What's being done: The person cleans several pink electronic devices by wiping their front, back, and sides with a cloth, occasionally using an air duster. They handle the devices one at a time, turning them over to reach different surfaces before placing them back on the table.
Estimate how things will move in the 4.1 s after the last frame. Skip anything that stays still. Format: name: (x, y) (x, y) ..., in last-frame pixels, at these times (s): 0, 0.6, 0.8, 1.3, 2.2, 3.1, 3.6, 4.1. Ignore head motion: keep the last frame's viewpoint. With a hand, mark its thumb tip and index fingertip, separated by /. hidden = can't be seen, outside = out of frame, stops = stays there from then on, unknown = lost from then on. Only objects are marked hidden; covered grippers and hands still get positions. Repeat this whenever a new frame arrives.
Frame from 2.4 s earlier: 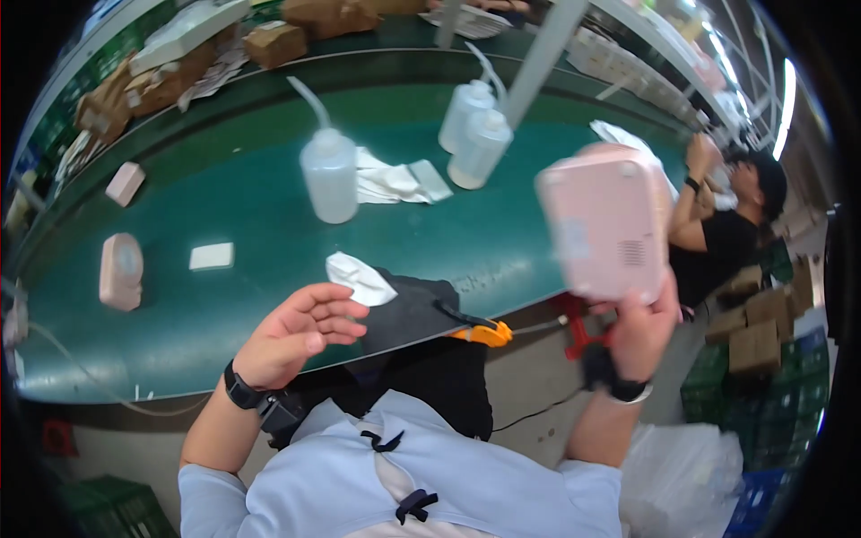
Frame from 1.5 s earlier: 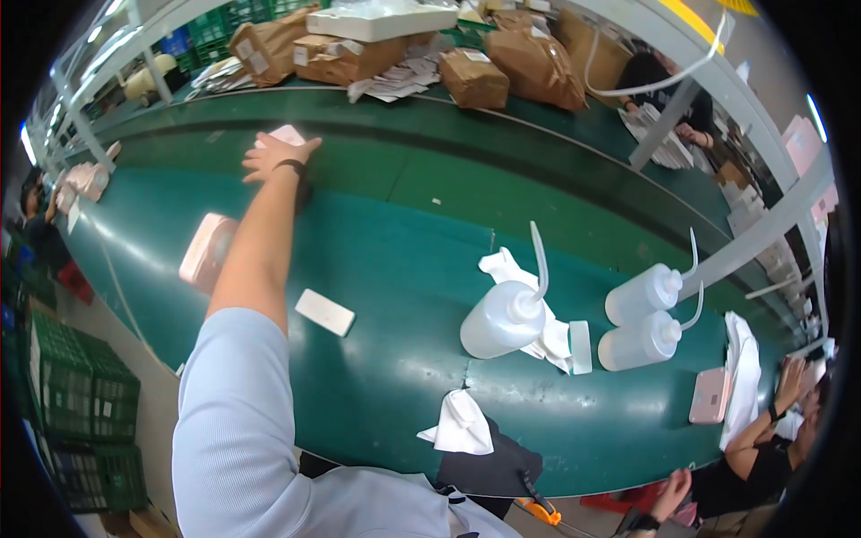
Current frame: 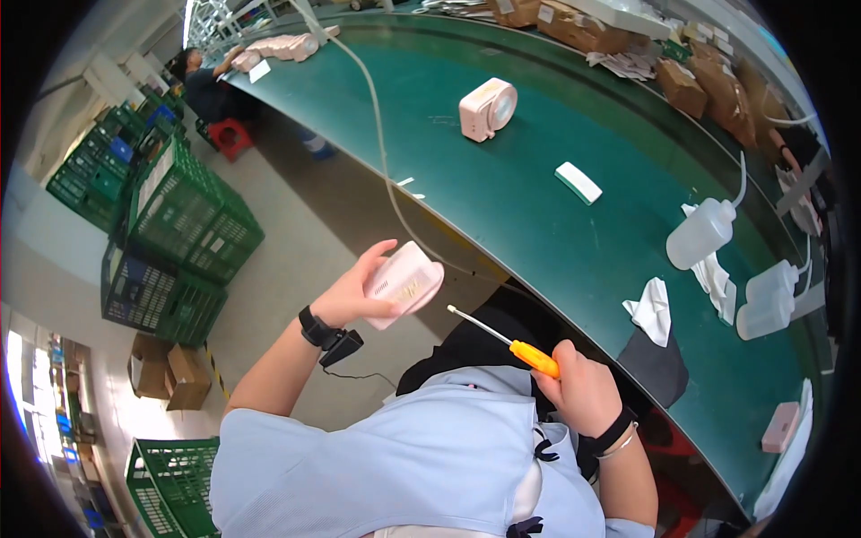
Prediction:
pink electronic device: (402, 284) (356, 297) (363, 308) (476, 249) (625, 258) (687, 271) (662, 319) (661, 285)
small white cloth: (651, 311) (651, 311) (651, 311) (651, 311) (651, 311) (583, 336) (600, 326) (631, 314)
orange air duster gun: (535, 358) (525, 357) (539, 354) (708, 447) (689, 440) stops
left hand: (377, 288)/(408, 252) (370, 325)/(375, 291) (359, 315)/(358, 280) (403, 238)/(491, 241) (527, 326)/(561, 258) (557, 338)/(588, 297) (557, 366)/(580, 334) (546, 360)/(581, 320)
right hand: (538, 380)/(560, 363) (529, 372)/(554, 364) (545, 368)/(565, 364) (695, 434)/(690, 428) (627, 425)/(619, 428) (620, 335)/(626, 326) (612, 326)/(625, 329) (649, 308)/(658, 308)

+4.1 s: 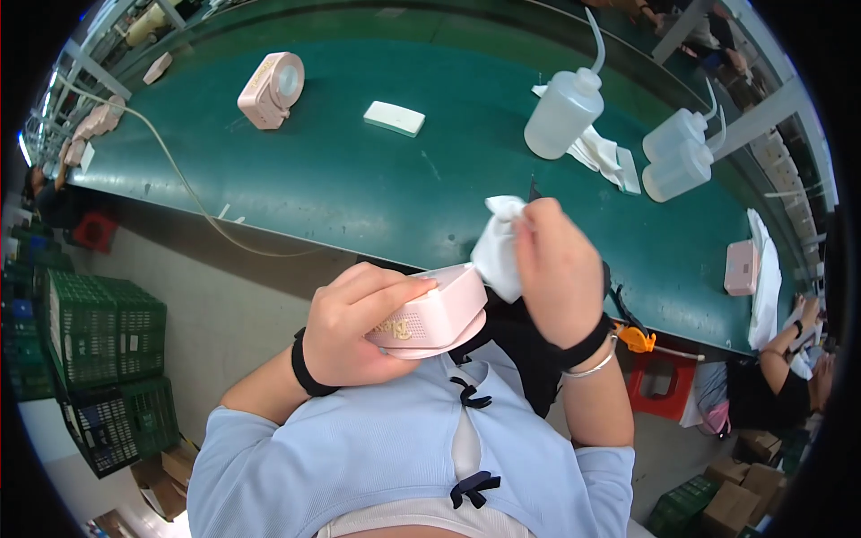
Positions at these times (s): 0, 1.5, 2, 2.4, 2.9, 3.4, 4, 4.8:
pink electronic device: (430, 313) (388, 330) (355, 306) (369, 311) (375, 270) (389, 222) (388, 214) (404, 285)
small white cloth: (498, 247) (428, 283) (488, 255) (310, 238) (391, 172) (380, 307) (383, 263) (470, 244)
left hand: (418, 339)/(430, 289) (382, 357)/(377, 309) (323, 333)/(335, 250) (322, 279)/(360, 224) (335, 224)/(384, 209) (352, 214)/(394, 205) (357, 222)/(393, 212) (354, 226)/(427, 242)
right hand: (521, 229)/(532, 225) (447, 265)/(436, 242) (490, 241)/(493, 215) (381, 260)/(358, 230) (408, 249)/(394, 212) (409, 364)/(387, 363) (392, 336)/(375, 318) (449, 249)/(440, 232)

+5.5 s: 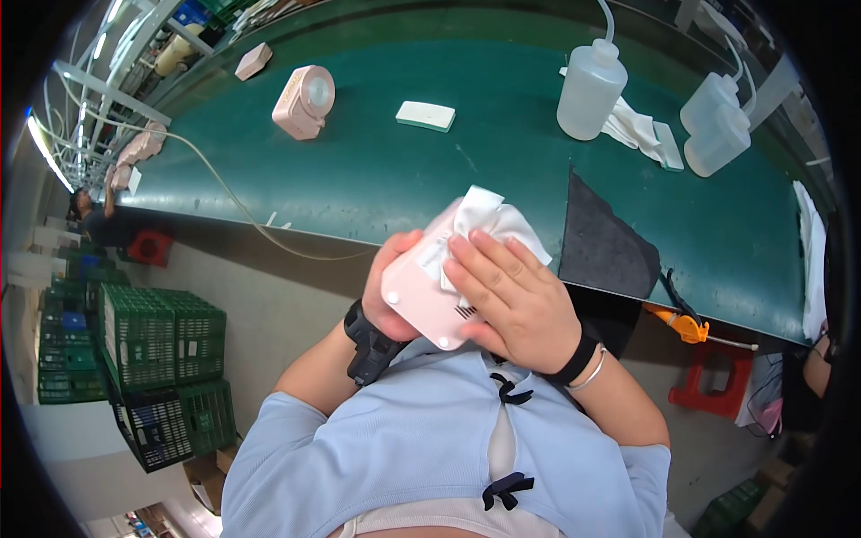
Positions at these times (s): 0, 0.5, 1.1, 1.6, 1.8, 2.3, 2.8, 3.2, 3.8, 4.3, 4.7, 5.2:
pink electronic device: (430, 280) (453, 215) (606, 233) (802, 284) (790, 255) (794, 237) stops
small white cloth: (484, 229) (479, 285) (714, 316) (776, 323) (770, 285) (779, 276) (818, 317) (664, 267) (564, 259) (604, 248) (682, 226) (665, 180)
translucent squeeze bottle: (591, 91) (591, 91) (591, 91) (591, 91) (591, 91) (591, 91) (591, 91) (591, 91) (591, 91) (591, 91) (587, 94) (565, 251)
left hand: (403, 228)/(465, 226) (410, 200)/(475, 191) (493, 226)/(518, 170) (452, 228)/(450, 191) (445, 207)/(441, 176) (439, 207)/(436, 187) (456, 218)/(457, 196) (614, 238)/(624, 196) (595, 260)/(596, 251) (581, 167)/(573, 137) (599, 120)/(568, 74) (559, 243)/(574, 245)
right hand: (464, 329)/(448, 265) (502, 335)/(477, 330) (570, 321)/(616, 245) (801, 311)/(790, 286) (791, 284)/(784, 262) (800, 279)/(789, 260) unknown

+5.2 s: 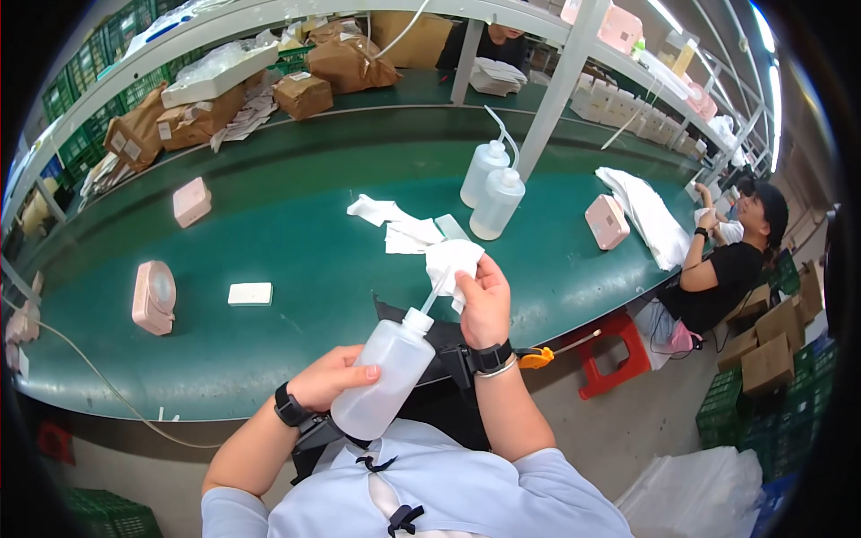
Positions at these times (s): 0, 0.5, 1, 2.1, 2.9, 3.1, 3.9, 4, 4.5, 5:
pink electronic device: (191, 202) (191, 202) (191, 202) (250, 175) (328, 334) (342, 333) (352, 350) (346, 345) (317, 337) (317, 334)
small white cloth: (453, 268) (444, 274) (463, 323) (431, 344) (362, 304) (344, 340) (342, 337) (334, 334) (402, 322) (378, 305)
translucent squeeze bottle: (382, 377) (381, 375) (389, 226) stops
left hand: (380, 369)/(398, 359) (389, 371)/(401, 358) (416, 260)/(381, 207) (255, 182)/(215, 182) (342, 385)/(308, 319) (345, 392)/(314, 330) (353, 407)/(322, 341) (352, 405)/(313, 340) (302, 381)/(277, 313) (270, 357)/(333, 328)
right hand: (457, 272)/(461, 246) (450, 285)/(457, 255) (467, 327)/(471, 307) (440, 349)/(437, 337) (358, 364)/(372, 321) (346, 431)/(345, 367) (344, 456)/(335, 386) (338, 458)/(326, 387) (412, 357)/(417, 302) (381, 327)/(377, 286)

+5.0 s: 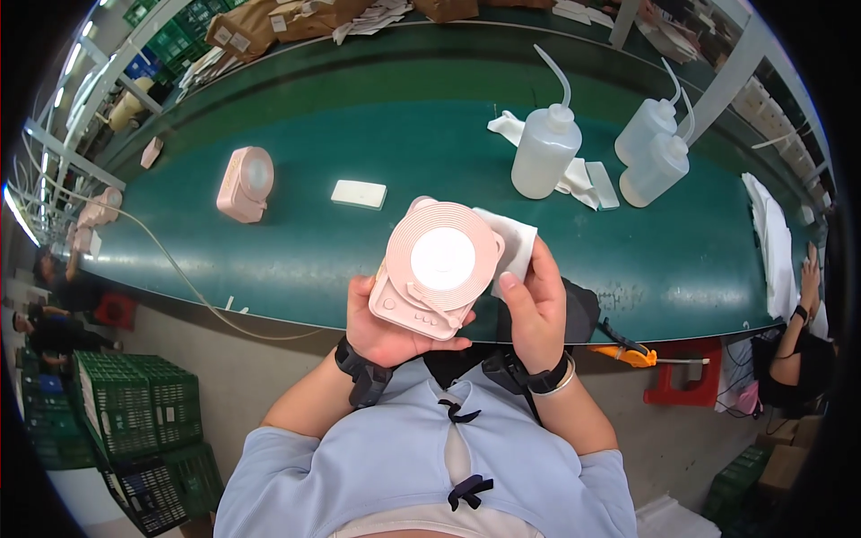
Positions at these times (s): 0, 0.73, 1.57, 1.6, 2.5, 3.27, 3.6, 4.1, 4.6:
pink electronic device: (435, 266) (416, 314) (330, 309) (321, 310) (322, 383) (291, 383) (279, 326) (317, 293) (301, 313)
small white cloth: (511, 245) (557, 384) (623, 361) (608, 365) hidden hidden hidden hidden (566, 377)
orange air duster gun: (638, 356) (638, 356) (696, 347) (682, 342) (467, 363) (481, 348) (533, 318) (638, 353) (614, 354)
left hand: (367, 272)/(449, 254) (380, 284)/(422, 280) (318, 319)/(318, 278) (312, 323)/(306, 279) (306, 391)/(324, 363) (279, 397)/(287, 350) (251, 306)/(300, 281) (313, 282)/(345, 275) (326, 301)/(328, 307)
right hand: (507, 272)/(515, 222) (578, 368)/(568, 378) (662, 352)/(655, 333) (655, 350)/(647, 329) (478, 384)/(493, 362) (491, 371)/(508, 351) (529, 344)/(527, 317) (611, 350)/(608, 344) (588, 343)/(581, 345)

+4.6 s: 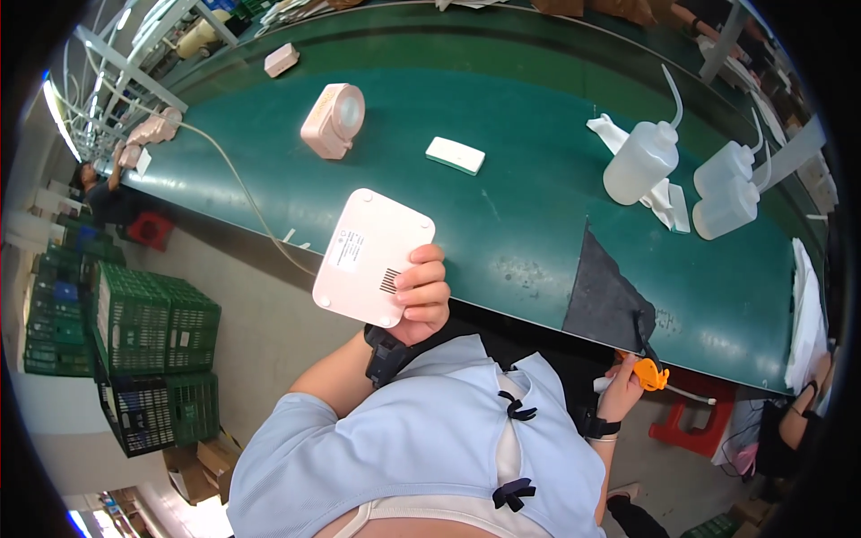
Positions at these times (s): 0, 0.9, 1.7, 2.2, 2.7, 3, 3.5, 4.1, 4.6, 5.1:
pink electronic device: (373, 258) (549, 236) (796, 315) (785, 311) stops
pink electronic device: (332, 121) (332, 121) (332, 121) (332, 121) (335, 122) (415, 143) (496, 271) (506, 303) (445, 266) (457, 286)
small white cloth: (601, 385) hidden (749, 340) (749, 362) (730, 424) (742, 450) (552, 239) (572, 270) (584, 288) (566, 279)
left hand: (408, 251)/(412, 257) (547, 237)/(579, 234) (433, 313)/(452, 281) (376, 234)/(366, 207) (349, 110)/(322, 95) (403, 177)/(390, 120) (487, 290)/(494, 242) (487, 330)/(490, 272) (411, 238)/(463, 225) (427, 248)/(477, 242)
right hand: (630, 357)/(621, 357) (579, 328)/(582, 290) (771, 325)/(770, 328) (769, 361)/(770, 360) (743, 429)/(749, 421) (751, 459)/(764, 446) (506, 319)/(504, 271) (531, 298)/(548, 253) (581, 283)/(584, 260) (478, 307)/(482, 228)

